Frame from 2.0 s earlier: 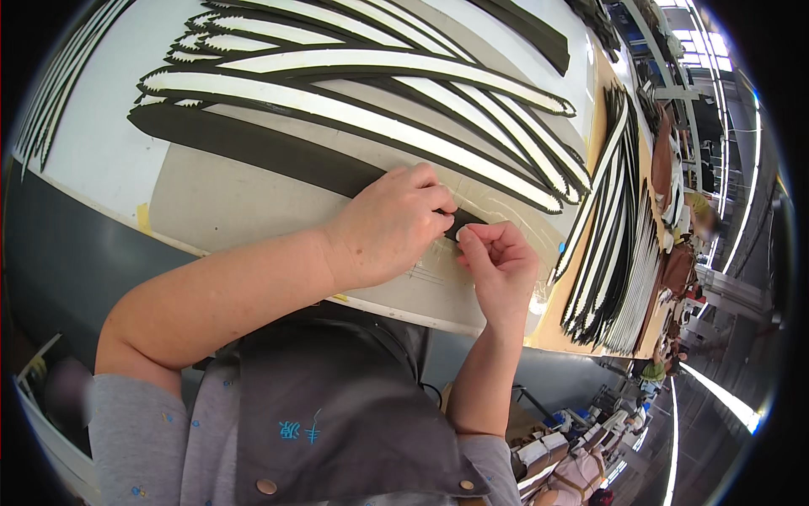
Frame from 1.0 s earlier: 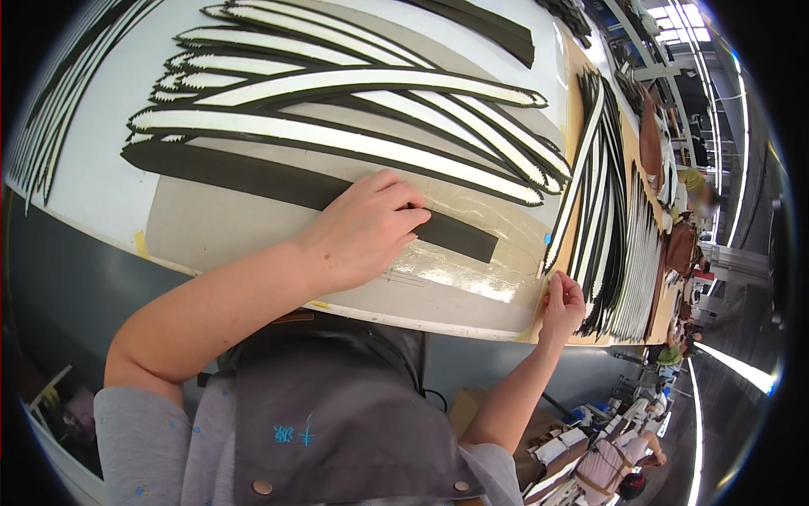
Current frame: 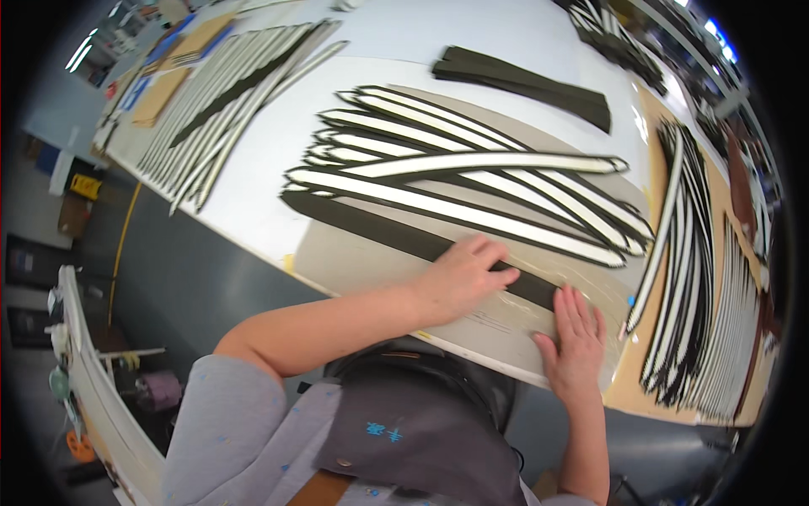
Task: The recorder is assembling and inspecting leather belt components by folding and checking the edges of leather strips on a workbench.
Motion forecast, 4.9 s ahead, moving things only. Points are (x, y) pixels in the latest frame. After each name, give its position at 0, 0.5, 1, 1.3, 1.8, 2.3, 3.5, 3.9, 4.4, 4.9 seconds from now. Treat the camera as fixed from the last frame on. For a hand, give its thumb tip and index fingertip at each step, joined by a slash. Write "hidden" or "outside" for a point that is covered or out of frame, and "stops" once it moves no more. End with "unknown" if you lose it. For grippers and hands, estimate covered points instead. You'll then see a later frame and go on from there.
dark leather strap with white lining and folded end: (436, 248) (432, 247) (465, 229) (587, 228) (479, 194) (483, 285) (511, 284) (499, 279) (502, 281) (488, 276)
left hand: (491, 285)/(513, 275) (507, 291)/(509, 272) (601, 289)/(583, 281) (719, 361)/(710, 346) (319, 110)/(361, 106) (342, 207)/(354, 194) (514, 298)/(543, 298) (532, 312)/(554, 307) (528, 313)/(557, 307) (528, 320)/(560, 311)
right hand: (534, 339)/(557, 292) (557, 319)/(574, 283) (619, 295)/(626, 291) (758, 374)/(759, 338) (581, 299)/(590, 261) (536, 351)/(556, 323) (556, 345)/(594, 318) (557, 346)/(593, 318) (598, 344)/(628, 312) (593, 335)/(609, 316)

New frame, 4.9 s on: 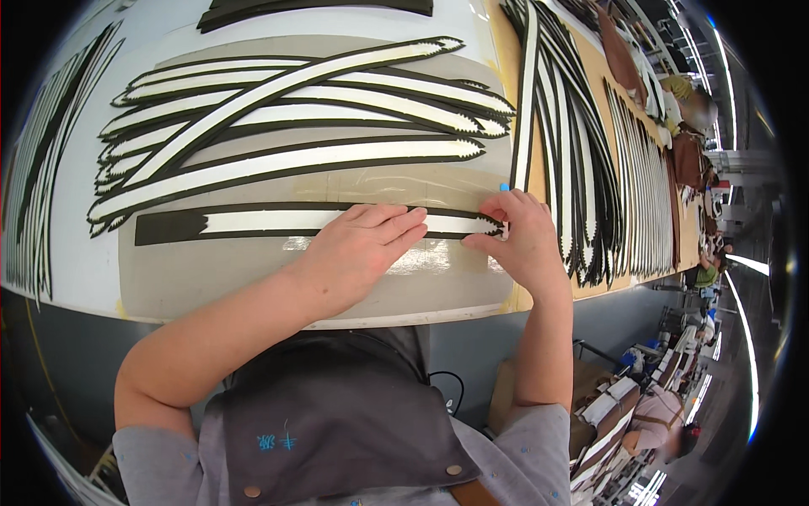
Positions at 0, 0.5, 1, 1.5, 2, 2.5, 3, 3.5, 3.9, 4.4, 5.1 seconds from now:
dark leather strap with white lining and folded end: (319, 220) (307, 219) (295, 222) (291, 219) (282, 217) (275, 221) (279, 220) (282, 222) (275, 220) (271, 221) (263, 220)
left hand: (383, 252)/(419, 228) (394, 251)/(417, 230) (382, 255)/(405, 248) (376, 255)/(396, 234) (373, 252)/(390, 206) (327, 218)/(353, 200) (342, 239)/(361, 219) (341, 236)/(359, 216) (337, 239)/(360, 222) (313, 249)/(343, 220) (324, 252)/(337, 225)
right hand: (475, 239)/(488, 213) (440, 253)/(445, 216) (414, 260)/(419, 214) (395, 266)/(412, 223) (391, 265)/(409, 218) (395, 264)/(410, 218) (394, 266)/(410, 221) (397, 269)/(409, 224) (395, 270)/(411, 219) (400, 265)/(413, 220) (404, 266)/(404, 218)

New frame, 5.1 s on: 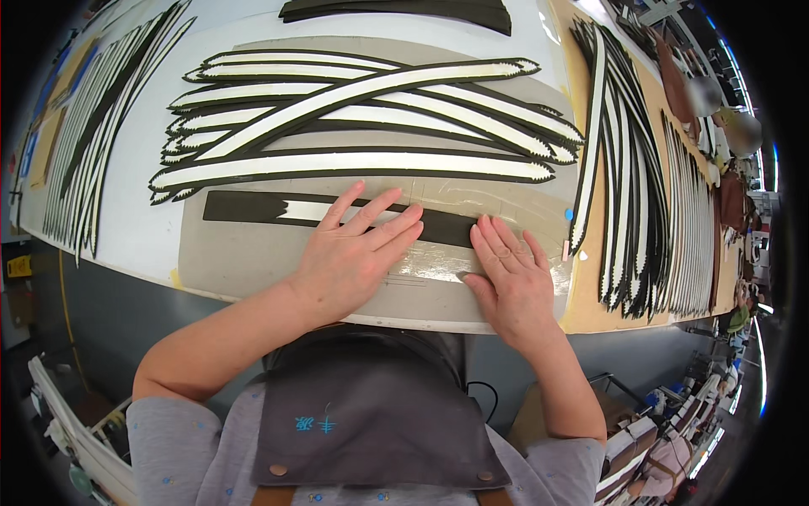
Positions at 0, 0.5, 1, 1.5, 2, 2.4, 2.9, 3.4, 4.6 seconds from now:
dark leather strap with white lining and folded end: (339, 213) (350, 218) (349, 204) (364, 215) (370, 218) (359, 216) (347, 214) (349, 214) (370, 217)
left hand: (396, 253)/(412, 228) (429, 227)/(425, 207) (417, 234)/(422, 230) (403, 240)/(420, 231) (404, 240)/(418, 231) (401, 240)/(419, 231) (393, 244)/(410, 227) (390, 243)/(411, 221) (370, 253)/(406, 226)
right hand: (469, 275)/(476, 230) (488, 237)/(492, 207) (484, 251)/(488, 240) (468, 270)/(474, 239) (467, 272)/(475, 239) (467, 274)/(483, 234) stops

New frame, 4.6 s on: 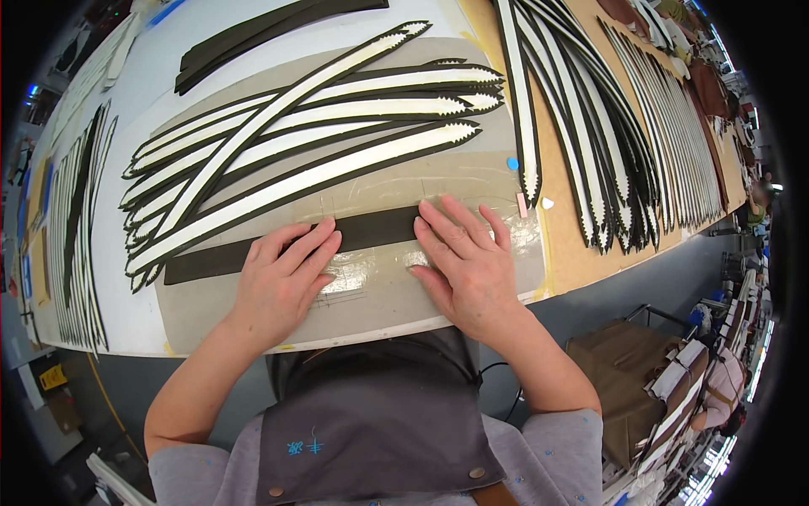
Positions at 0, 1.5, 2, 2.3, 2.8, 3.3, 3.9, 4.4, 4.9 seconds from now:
dark leather strap with white lining and folded end: (297, 247) (272, 246) (262, 245) (263, 246) (260, 248) (259, 249) (259, 249) (268, 248) (281, 248)
small white chalk piece: (547, 202) (551, 189) (363, 215) (365, 212) (370, 231) (364, 245) (355, 223) (464, 173) (496, 191)
left hand: (316, 278)/(336, 242) (348, 278)/(350, 239) (350, 279)/(351, 237) (351, 278)/(351, 236) (350, 278)/(348, 235) (349, 278)/(348, 235) (349, 279)/(348, 234) (346, 280)/(346, 239) (335, 281)/(342, 240)
right hand: (421, 268)/(422, 225) (550, 196)/(551, 189) (363, 204)/(374, 204) (367, 204)/(377, 204) (377, 219)/(384, 217) (370, 235)/(378, 235) (365, 208)/(373, 210) (471, 167)/(475, 169) (467, 228)/(464, 207)

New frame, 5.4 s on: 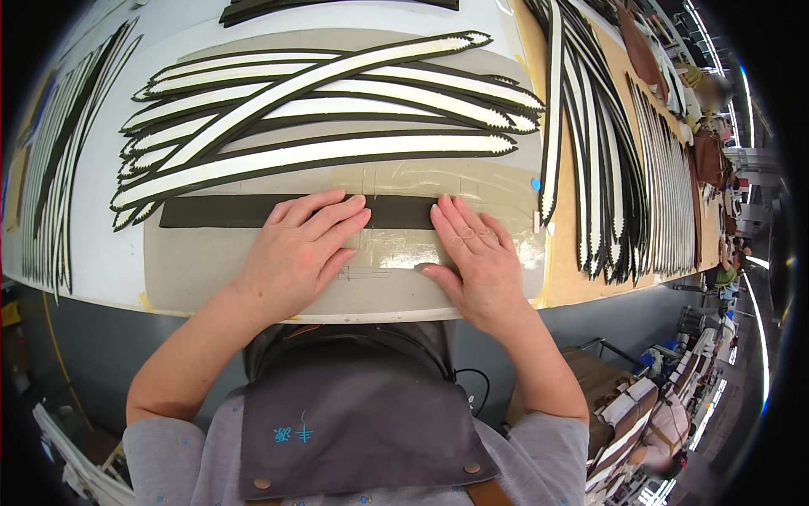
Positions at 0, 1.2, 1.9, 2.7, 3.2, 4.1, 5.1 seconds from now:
dark leather strap with white lining and folded end: (301, 210) (327, 202) (324, 185) (342, 3) stops
dark leather strap with white lining and pointed ends: (293, 83) (293, 83) (293, 83) (293, 95) (287, 104) (301, 114) (324, 222)
left hand: (344, 254)/(368, 216) (240, 215)/(245, 185) (195, 226)/(192, 205) (289, 108)/(275, 86) (293, 108)/(302, 88) (265, 108)/(278, 93) (198, 268)/(210, 210)
right hand: (428, 266)/(437, 207) (469, 225)/(475, 186) (490, 195)/(499, 192) (417, 195)/(414, 187) (418, 201)/(414, 189) (484, 115)/(458, 121) (500, 221)/(525, 182)

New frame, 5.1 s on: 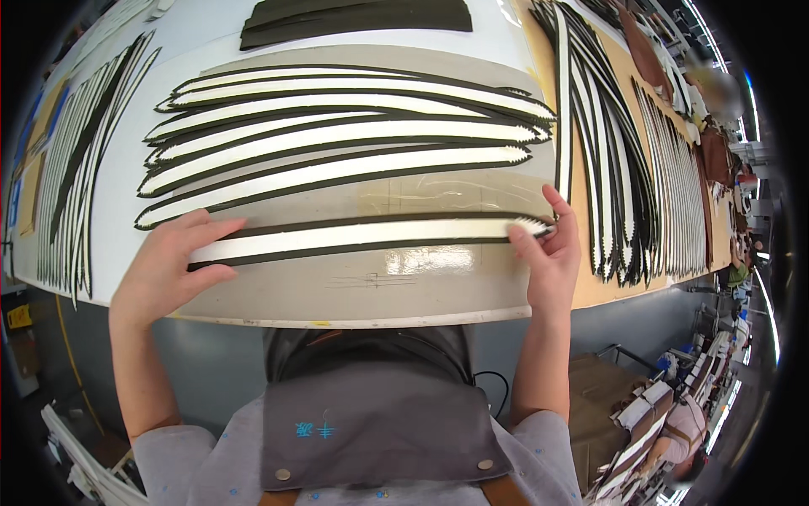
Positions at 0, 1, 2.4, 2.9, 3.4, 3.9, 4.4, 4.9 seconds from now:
dark leather strap with white lining and pointed ends: (348, 234) (368, 222) (364, 215) (366, 216) (368, 217) (358, 216) (341, 213) (347, 215)
left hand: (226, 277)/(239, 222) (255, 249)/(276, 219) (412, 248)/(453, 229) (437, 239)/(466, 221) (434, 239)/(471, 224) (440, 235)/(477, 224) (447, 237)/(475, 225) (443, 238)/(461, 230)
right hand: (514, 229)/(536, 191) (486, 273)/(514, 230) (499, 268)/(523, 231) (498, 267)/(521, 231) (557, 243)/(572, 210) (527, 240)/(538, 213) (486, 244)/(486, 221) (477, 239)/(481, 214)

